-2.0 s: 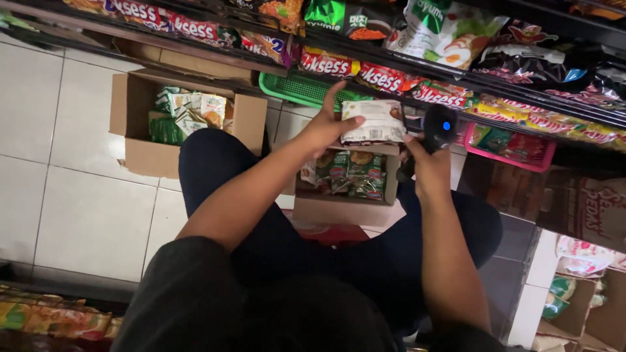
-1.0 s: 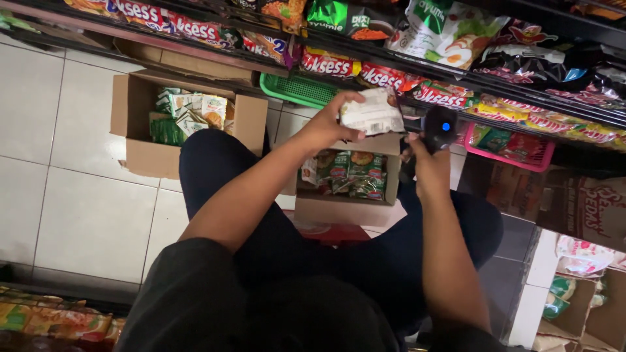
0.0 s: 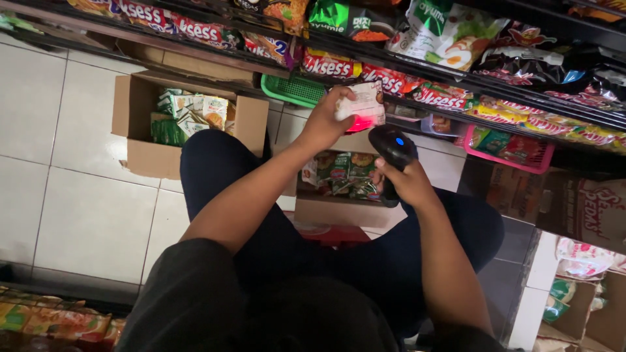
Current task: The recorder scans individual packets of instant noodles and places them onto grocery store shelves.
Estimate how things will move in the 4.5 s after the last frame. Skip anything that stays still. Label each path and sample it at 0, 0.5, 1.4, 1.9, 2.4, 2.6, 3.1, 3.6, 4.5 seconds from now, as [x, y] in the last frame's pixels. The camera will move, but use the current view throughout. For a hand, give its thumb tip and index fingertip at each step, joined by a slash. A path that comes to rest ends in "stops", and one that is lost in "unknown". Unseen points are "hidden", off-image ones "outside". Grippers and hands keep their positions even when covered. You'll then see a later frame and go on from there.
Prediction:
purple Indomie Hype Abis noodle packet: [360, 107] [350, 137] [344, 153] [356, 145] [382, 114] [381, 120] [380, 118] [367, 136] [377, 134]
black handheld barcode scanner: [393, 149] [390, 157] [381, 149] [351, 119] [87, 47] [90, 19] outside stops
left hand: [356, 119]/[350, 98] [352, 137]/[352, 96] [348, 147]/[353, 135] [353, 141]/[358, 122] [351, 121]/[356, 105] [354, 130]/[360, 110] [354, 126]/[359, 104] [367, 150]/[362, 108] [353, 128]/[353, 132]
right hand: [378, 161]/[378, 167] [408, 171]/[397, 145] [392, 169]/[395, 139] [369, 157]/[378, 123] [231, 79]/[226, 28] [170, 14]/outside [239, 92]/[241, 51] [376, 154]/[385, 128] [395, 143]/[397, 130]

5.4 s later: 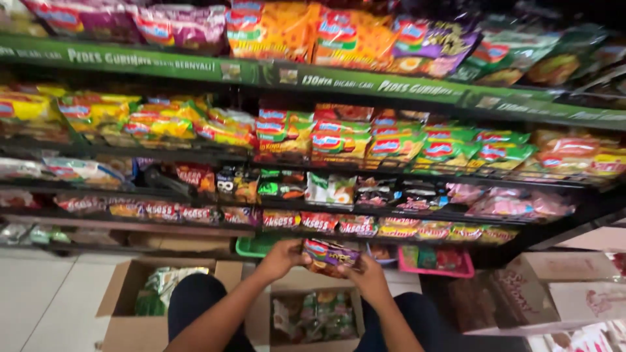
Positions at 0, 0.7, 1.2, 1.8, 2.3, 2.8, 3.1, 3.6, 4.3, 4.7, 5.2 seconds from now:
purple Indomie Hype Abis noodle packet: [331, 257] [471, 69] [453, 63] [445, 67] [444, 71] [447, 72] [458, 64] hidden hidden hidden hidden
green Indomie Aceh noodle packet: [310, 271] [310, 271] [310, 271] [310, 271] [310, 271] [310, 271] [310, 271] [310, 271] [310, 271] [306, 277] [325, 237]
left hand: [309, 258]/[313, 246] [431, 73]/[448, 26] [416, 60]/[420, 31] [409, 68]/[416, 47] [408, 80]/[430, 55] [423, 88]/[417, 39] [422, 88]/[439, 35] [337, 302]/[343, 297] [311, 321]/[310, 309] [301, 305]/[300, 306] [311, 269]/[312, 265]
right hand: [342, 266]/[346, 253] [481, 89]/[495, 65] [457, 80]/[483, 49] [461, 79]/[473, 77] [463, 70]/[475, 64] [496, 68]/[487, 37] [529, 81]/[524, 50] [360, 275]/[356, 259] [339, 270]/[341, 257] [341, 269]/[342, 257] [347, 291]/[337, 272]

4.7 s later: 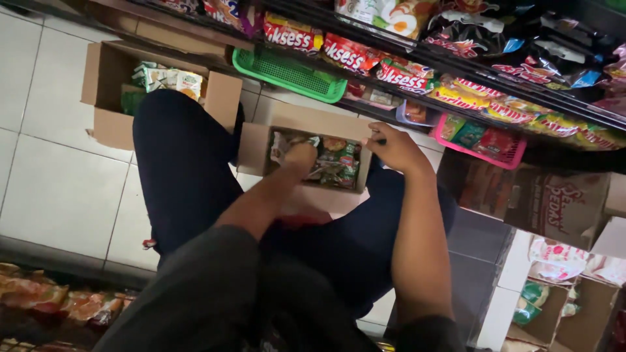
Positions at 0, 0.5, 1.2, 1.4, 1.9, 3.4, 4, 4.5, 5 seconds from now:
black handheld barcode scanner: outside outside outside outside outside outside outside [303, 121] [386, 127]
green Indomie Aceh noodle packet: [312, 150] [344, 148] [364, 120] [357, 110] [327, 106] [291, 87] [302, 95] [324, 92] [343, 108]
left hand: [310, 158]/[309, 157] [324, 134]/[327, 129] [331, 107]/[321, 100] [340, 115]/[335, 112] [320, 92]/[339, 96] [302, 90]/[297, 83] [310, 91]/[311, 89] [320, 104]/[323, 92] [328, 99]/[331, 95]
right hand: [364, 142]/[371, 126] [362, 172]/[357, 144] [372, 141]/[375, 129] [359, 138]/[374, 108] [344, 137]/[348, 123] [280, 82]/[281, 75] outside [311, 139]/[323, 112] [377, 138]/[399, 117]

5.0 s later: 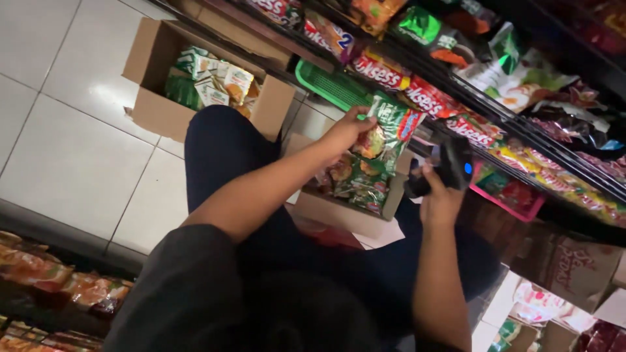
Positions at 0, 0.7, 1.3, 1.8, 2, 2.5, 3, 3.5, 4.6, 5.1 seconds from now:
black handheld barcode scanner: [448, 165] [448, 162] [451, 157] [408, 163] [410, 163] [406, 172] [391, 184] [391, 184] [387, 111] outside
green Indomie Aceh noodle packet: [385, 132] [393, 150] [394, 134] [378, 114] [378, 114] [371, 131] [356, 156] [357, 157] [373, 145] hidden
left hand: [375, 121]/[374, 116] [370, 103]/[402, 136] [382, 136]/[381, 120] [370, 123]/[361, 105] [369, 124]/[360, 105] [371, 127]/[362, 105] [365, 144]/[357, 123] [367, 146]/[358, 127] [382, 147]/[378, 125] [396, 151]/[394, 135]
right hand: [423, 169]/[445, 153] [413, 168]/[438, 150] [425, 160]/[435, 156] [393, 173]/[398, 168] [393, 172]/[395, 170] [411, 184]/[417, 165] [403, 194]/[395, 174] [399, 191]/[396, 174] [377, 151]/[383, 118] outside

